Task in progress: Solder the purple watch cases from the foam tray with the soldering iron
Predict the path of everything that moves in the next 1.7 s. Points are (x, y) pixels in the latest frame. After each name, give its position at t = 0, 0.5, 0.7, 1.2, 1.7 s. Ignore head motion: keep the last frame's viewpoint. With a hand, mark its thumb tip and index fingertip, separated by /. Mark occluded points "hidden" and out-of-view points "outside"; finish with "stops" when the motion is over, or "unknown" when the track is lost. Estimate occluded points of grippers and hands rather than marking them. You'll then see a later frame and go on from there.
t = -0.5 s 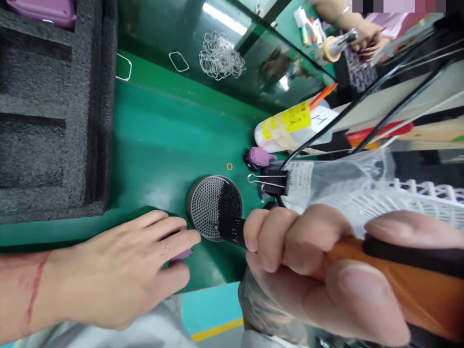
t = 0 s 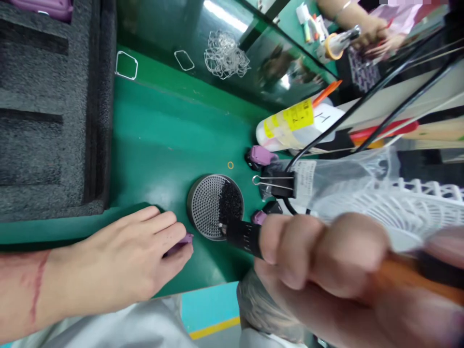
orange electric screwdriver: (351, 288) (335, 300) (330, 304) (319, 308) (366, 273)
purple watch case: (180, 243) (181, 244) (183, 243) (184, 243) (177, 253)
left hand: (173, 251)/(187, 246) (175, 251)/(183, 248) (177, 252)/(178, 252) (178, 255)/(174, 255) (176, 261)/(181, 263)

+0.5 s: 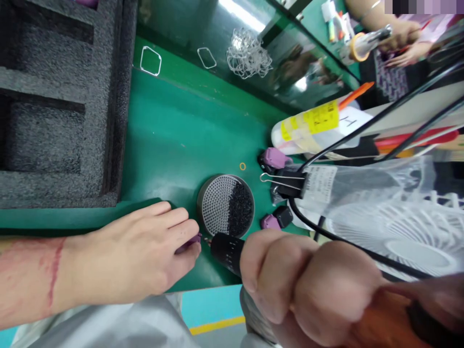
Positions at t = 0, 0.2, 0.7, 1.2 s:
orange electric screwdriver: (363, 316) (355, 319) (338, 321) (410, 293)
purple watch case: (188, 243) (191, 243) (191, 243) (184, 251)
left hand: (182, 250)/(190, 247) (184, 251)/(185, 250) (185, 254)/(181, 254) (184, 260)/(188, 262)

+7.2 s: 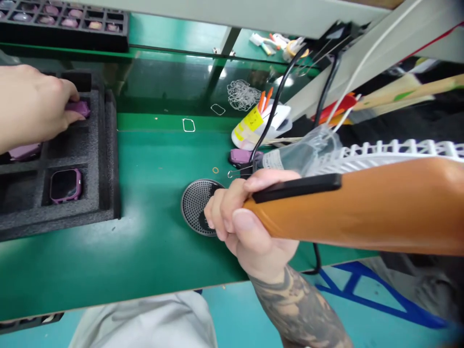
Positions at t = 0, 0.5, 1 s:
orange electric screwdriver: (334, 208) (317, 203) (264, 206)
right hand: (232, 209)/(249, 187) (216, 212)/(233, 188) (224, 210)/(234, 191)

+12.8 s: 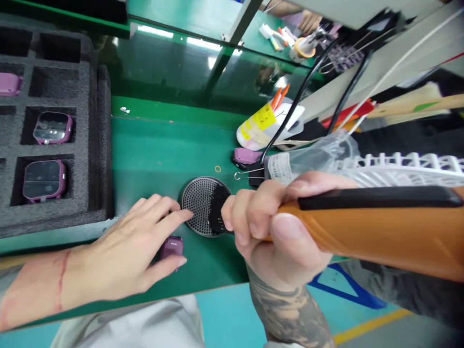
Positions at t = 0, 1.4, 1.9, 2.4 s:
orange electric screwdriver: (355, 222) (260, 252) (256, 245) (252, 237)
purple watch case: (171, 248) (170, 240) (168, 238) (175, 245)
left hand: (178, 249)/(190, 227) (175, 256)/(182, 250) (176, 249)/(175, 253) (170, 259)/(179, 258)
right hand: (271, 214)/(298, 195) (244, 287)/(276, 192) unknown

